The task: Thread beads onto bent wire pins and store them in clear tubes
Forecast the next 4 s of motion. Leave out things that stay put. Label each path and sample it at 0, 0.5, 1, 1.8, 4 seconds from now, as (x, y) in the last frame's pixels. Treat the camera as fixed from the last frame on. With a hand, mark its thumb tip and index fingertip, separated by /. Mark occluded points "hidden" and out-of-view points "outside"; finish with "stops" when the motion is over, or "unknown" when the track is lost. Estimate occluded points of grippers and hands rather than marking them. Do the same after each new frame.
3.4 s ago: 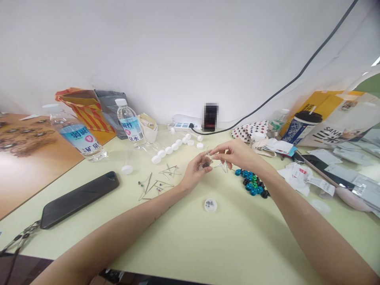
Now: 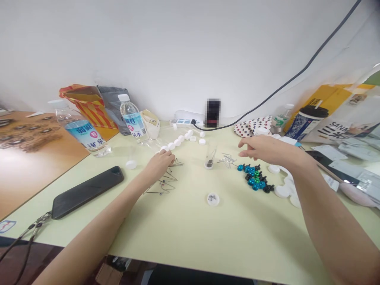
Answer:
bent wire pin: (178, 163) (187, 162) (195, 163) (189, 160) (180, 168)
left hand: (169, 162)/(171, 167) (175, 162)/(178, 165) (188, 166)/(190, 168) (190, 166)/(188, 169) (215, 158)/(212, 146)
right hand: (241, 153)/(241, 149) (243, 162)/(243, 162) (245, 161)/(244, 160) (245, 160)/(245, 161) (245, 139)/(242, 137)

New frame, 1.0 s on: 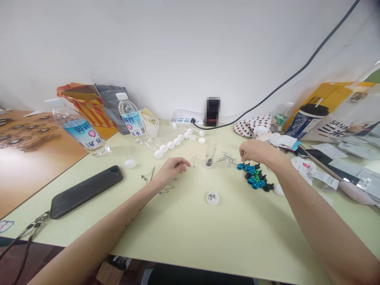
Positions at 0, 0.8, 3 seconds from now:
bent wire pin: (194, 162) (188, 159) (179, 168)
left hand: (187, 165)/(189, 167) (189, 165)/(188, 168) (215, 157)/(211, 145)
right hand: (244, 159)/(244, 159) (245, 159)/(245, 159) (244, 138)/(241, 135)

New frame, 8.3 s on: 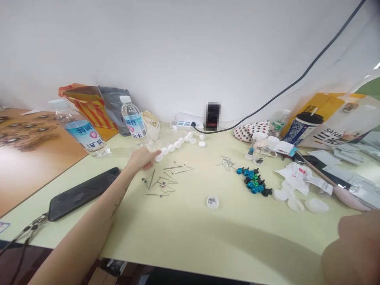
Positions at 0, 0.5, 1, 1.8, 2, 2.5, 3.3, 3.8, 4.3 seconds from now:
clear tube with white cap: (154, 151) (157, 144) (209, 161) stops
bent wire pin: (185, 169) (185, 169) (185, 169) (185, 169) (185, 169) (201, 178) (199, 171) (207, 178) (205, 177)
left hand: (163, 154)/(154, 162) (160, 151)/(157, 155) (209, 175)/(208, 172) (179, 172)/(181, 178) (179, 177)/(183, 183) (188, 184)/(192, 190) (203, 178)/(202, 181) (208, 181)/(210, 186) (206, 183)/(209, 189)

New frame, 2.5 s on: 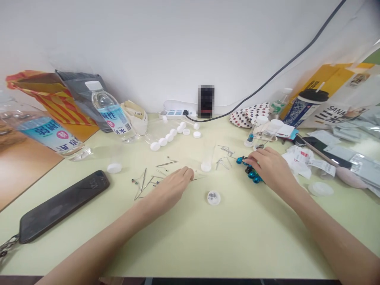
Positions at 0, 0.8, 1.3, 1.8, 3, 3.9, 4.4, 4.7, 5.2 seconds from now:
bent wire pin: (198, 177) (195, 169) (205, 175) (203, 174) (207, 173) stops
small metal hex key: hidden hidden hidden hidden (224, 170) (217, 203) hidden hidden hidden
white cap holding small screws: (214, 198) (214, 198) (214, 198) (214, 198) (214, 200) (217, 207) stops
left hand: (184, 182)/(189, 188) (200, 175)/(200, 178) (206, 177)/(209, 182) (204, 179)/(208, 185) (213, 206)/(212, 199) (218, 215)/(217, 204) stops
right hand: (247, 160)/(252, 163) (215, 184)/(211, 182) (220, 178)/(214, 176) (226, 169)/(220, 164) (232, 173)/(229, 176) (224, 200)/(221, 202) (224, 200)/(220, 205) stops

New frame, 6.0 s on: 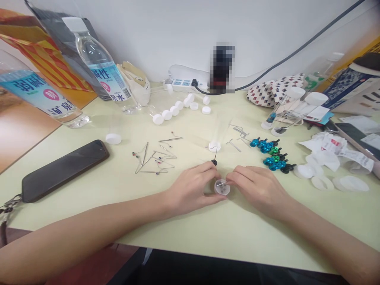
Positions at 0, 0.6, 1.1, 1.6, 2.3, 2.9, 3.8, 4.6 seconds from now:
bent wire pin: (216, 153) (216, 153) (219, 150) (215, 149) (217, 147) (222, 148) (209, 169) (211, 155)
small metal hex key: (223, 184) (233, 166) (229, 164) (232, 164) (229, 167) (229, 167) (225, 171) (228, 171)
left hand: (226, 198)/(220, 184) (211, 163)/(203, 166) (217, 168)/(216, 166) (220, 172)/(217, 166) (222, 175)/(225, 165) (221, 173)/(224, 162) (221, 173)/(224, 174) (223, 175)/(225, 174)
right hand: (234, 180)/(232, 185) (241, 166)/(242, 171) (238, 164)/(238, 170) (241, 167)/(242, 172) (240, 172)/(239, 176) (240, 175)/(238, 177) (234, 174)/(232, 171) (244, 180)/(236, 180)

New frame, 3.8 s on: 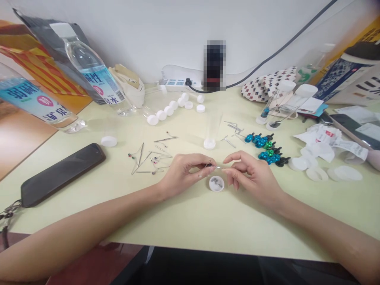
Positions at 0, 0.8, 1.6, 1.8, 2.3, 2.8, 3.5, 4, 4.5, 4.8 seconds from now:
bent wire pin: (202, 166) (204, 152) (203, 151) (203, 157) (199, 147) (202, 150) (203, 150) (200, 146) (204, 152) (200, 146)
right hand: (228, 170)/(225, 167) (236, 175)/(229, 176) (237, 175)/(230, 171) (237, 175)/(226, 170) (237, 169)/(231, 166) (238, 172)/(228, 170) (233, 173)/(223, 170) (233, 169)/(226, 166) (234, 170)/(225, 171) (229, 173)/(223, 166)

